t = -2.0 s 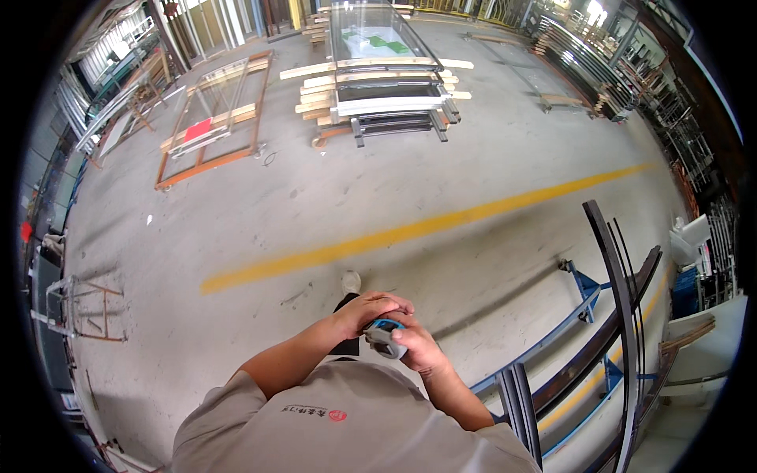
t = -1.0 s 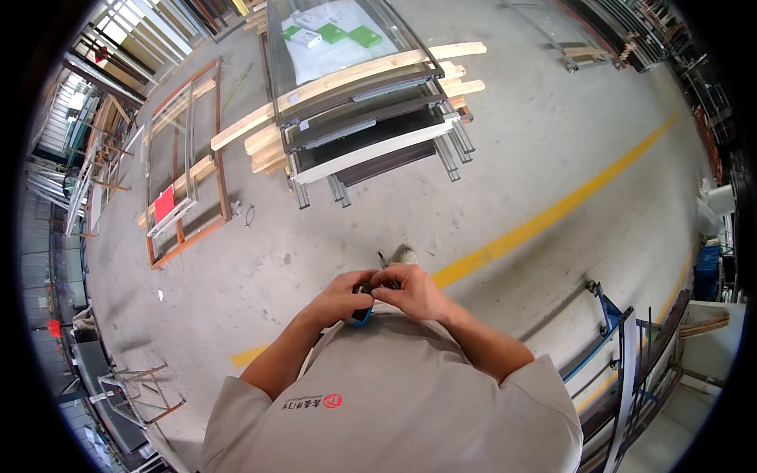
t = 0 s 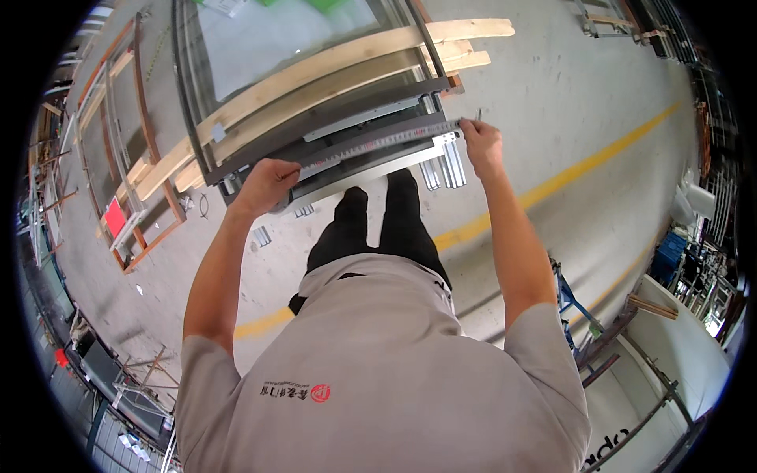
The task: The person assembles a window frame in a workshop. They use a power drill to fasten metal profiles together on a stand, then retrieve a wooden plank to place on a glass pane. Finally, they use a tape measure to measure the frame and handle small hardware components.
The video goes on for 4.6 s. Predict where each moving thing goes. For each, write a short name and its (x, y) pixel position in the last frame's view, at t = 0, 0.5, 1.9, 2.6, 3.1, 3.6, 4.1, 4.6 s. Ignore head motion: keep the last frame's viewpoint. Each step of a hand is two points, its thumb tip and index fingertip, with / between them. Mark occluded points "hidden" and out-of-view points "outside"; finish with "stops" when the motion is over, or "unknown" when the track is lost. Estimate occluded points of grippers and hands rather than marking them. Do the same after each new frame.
blue and grey tape measure: (355, 149) (370, 111) (366, 117) (367, 116) (368, 116) (370, 118) (374, 118) (367, 118)
left hand: (296, 178)/(296, 175) (313, 137)/(313, 132) (302, 148)/(305, 138) stops
right hand: (464, 124)/(464, 129) (452, 88)/(455, 90) (454, 91)/(459, 93) (453, 91)/(458, 92) (454, 92)/(459, 94) (454, 95)/(457, 97) (457, 92)/(461, 93) (454, 92)/(459, 91)

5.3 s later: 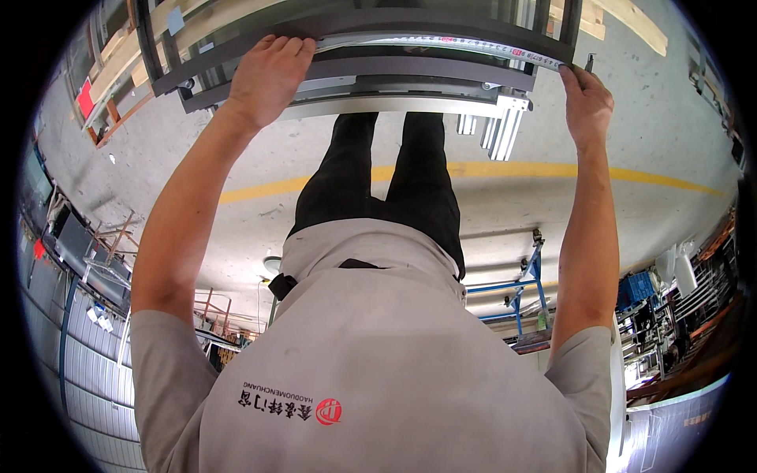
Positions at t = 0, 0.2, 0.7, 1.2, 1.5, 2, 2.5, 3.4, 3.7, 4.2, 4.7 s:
blue and grey tape measure: (423, 39) (424, 40) (425, 41) (429, 38) (425, 39) (423, 40) (429, 42) (371, 289) (352, 338) (347, 361) (334, 375)
left hand: (294, 64)/(310, 40) (293, 63)/(307, 40) (289, 64)/(303, 44) (293, 61)/(308, 40) (293, 62)/(308, 40) (293, 62)/(308, 41) (295, 63)/(299, 52) (391, 307)/(388, 291) (385, 351)/(380, 328) (356, 362)/(350, 358) (331, 376)/(328, 373)
right hand: (565, 68)/(568, 66) (562, 70)/(565, 68) (564, 72)/(562, 71) (572, 68)/(571, 69) (567, 67)/(568, 68) (567, 67)/(571, 69) (565, 69)/(565, 69) (417, 314)/(411, 310) (375, 341)/(376, 333) (344, 363)/(344, 366) (327, 374)/(328, 373)

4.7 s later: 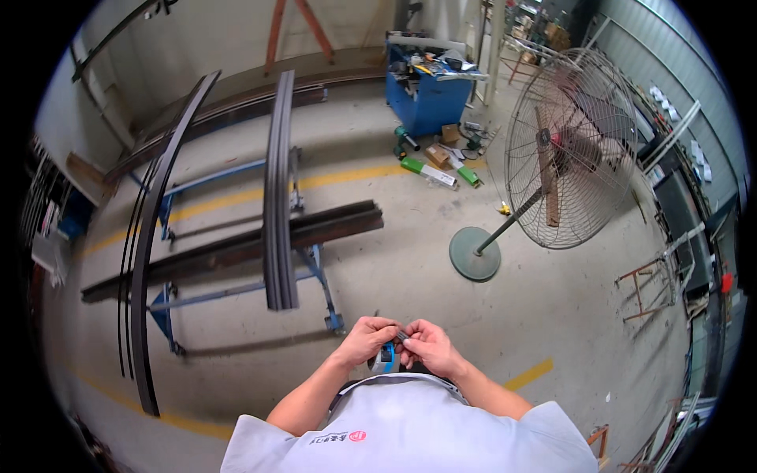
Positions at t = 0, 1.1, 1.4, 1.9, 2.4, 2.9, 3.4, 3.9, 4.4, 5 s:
blue and grey tape measure: (386, 357) (409, 96) (389, 86) (397, 83) (402, 74) (400, 60) (374, 57) (331, 80) (297, 121) (283, 140)
wide dark grooved metal profile: (278, 189) (278, 189) (278, 189) (278, 189) (278, 189) (278, 189) (278, 189) (278, 189) (283, 141) (289, 122)
black cordless drill: (450, 63) (450, 63) (450, 63) (451, 61) (437, 58) (428, 57) (428, 57) hidden hidden hidden
small metal pin: hidden hidden hidden hidden hidden hidden (363, 53) (316, 72) (268, 103) (265, 103)
small metal pin: hidden hidden hidden hidden hidden hidden hidden hidden (287, 124) (275, 142)
left hand: (396, 328)/(404, 331) (404, 85)/(409, 90) (380, 78)/(384, 80) (385, 79)/(388, 83) (392, 70)/(395, 74) (390, 56)/(392, 59) (362, 52)/(364, 54) (315, 77)/(319, 78) (277, 126)/(279, 127) (266, 144)/(270, 145)
right hand: (406, 337)/(403, 334) (415, 84)/(415, 87) (423, 66)/(426, 70) (447, 66)/(458, 66) (439, 66)/(447, 62) (420, 54)/(420, 50) (369, 52)/(370, 54) (322, 69)/(323, 70) (271, 100)/(272, 98) (272, 100)/(271, 99)

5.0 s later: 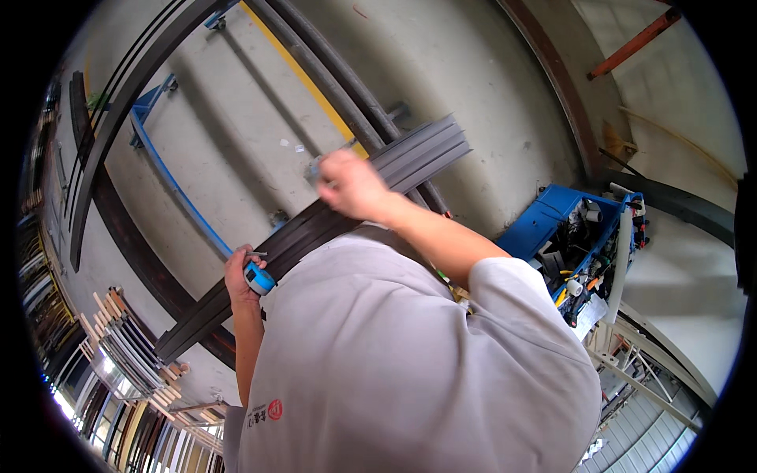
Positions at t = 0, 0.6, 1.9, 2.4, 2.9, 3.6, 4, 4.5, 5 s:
blue and grey tape measure: (259, 279) (257, 282) (257, 281) (256, 278) (265, 270) (313, 244) (288, 257) (265, 279) (266, 281)
wide dark grooved metal profile: (310, 231) (310, 231) (310, 231) (333, 210) (318, 223) (318, 223) (318, 223) (321, 221) (310, 230)
small metal pin: (315, 169) (465, 117) (456, 117) (450, 117) hidden hidden hidden hidden hidden
small metal pin: hidden hidden hidden hidden hidden (320, 209) (388, 169) (460, 131) (434, 143)
small metal pin: (258, 253) (258, 257) (256, 256) (257, 253) (272, 244) (287, 232) (296, 225) (264, 253) (265, 255)
left hand: (240, 248)/(250, 246) (241, 250)/(250, 249) (240, 250)/(248, 248) (240, 248)/(248, 246) (250, 236)/(258, 236) (314, 202)/(325, 203) (275, 218)/(287, 218) (247, 251)/(256, 249) (248, 252)/(257, 249)
right hand: (332, 178)/(333, 173) (475, 107)/(476, 111) (465, 107)/(469, 107) (459, 111)/(456, 115) (449, 122)/(453, 118) (334, 211)/(331, 205) (434, 148)/(433, 143) (454, 130)/(456, 127) (428, 140)/(429, 140)

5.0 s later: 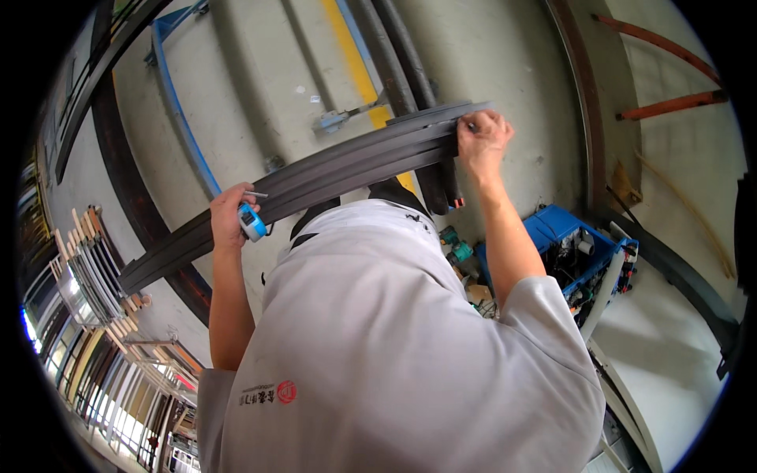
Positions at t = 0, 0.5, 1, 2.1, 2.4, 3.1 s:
blue and grey tape measure: (251, 222) (257, 218) (234, 227) (176, 317) (171, 303) (170, 302)
wide dark grooved metal profile: (313, 179) (276, 198) (276, 198) (227, 228) (213, 239) (217, 239)
small metal pin: (257, 194) (258, 186) (224, 193) (165, 307) (162, 293) (163, 290)
left hand: (240, 186)/(250, 186) (238, 183)/(250, 181) (209, 199)/(219, 193) (161, 317)/(161, 309) (156, 301)/(157, 294) (156, 294)/(158, 288)
right hand: (466, 122)/(467, 121) (353, 158)/(351, 157) (232, 203)/(239, 200) (292, 168)/(309, 155) (252, 204)/(256, 192) (243, 205)/(251, 201)

